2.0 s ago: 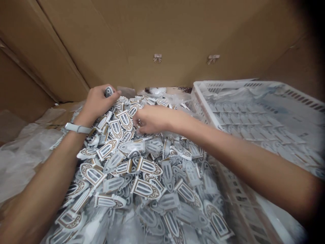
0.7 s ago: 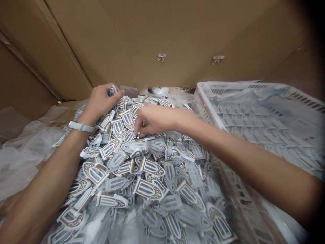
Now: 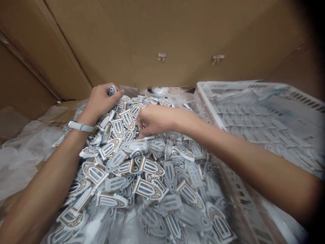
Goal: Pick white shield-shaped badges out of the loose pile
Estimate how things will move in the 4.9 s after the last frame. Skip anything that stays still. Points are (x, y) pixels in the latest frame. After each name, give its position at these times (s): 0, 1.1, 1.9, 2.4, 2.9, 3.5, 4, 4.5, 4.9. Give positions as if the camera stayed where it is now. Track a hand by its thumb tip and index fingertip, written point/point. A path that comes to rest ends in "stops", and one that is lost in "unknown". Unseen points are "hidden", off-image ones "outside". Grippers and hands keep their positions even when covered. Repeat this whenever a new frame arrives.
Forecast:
white shield-shaped badge with gold trim: (142, 126) (140, 132) (142, 123) (142, 124) (140, 130) (141, 126) (144, 119) (140, 131) (140, 130)

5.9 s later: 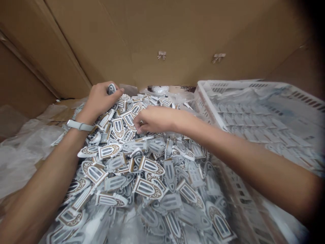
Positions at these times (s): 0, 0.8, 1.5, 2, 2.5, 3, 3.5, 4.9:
right hand: (144, 130)/(141, 133) (153, 135)/(140, 132) (155, 132)/(139, 132) (152, 134)/(139, 131) (148, 134)/(138, 128) (146, 136)/(139, 127) (141, 138)/(140, 127) (136, 134)/(146, 133)

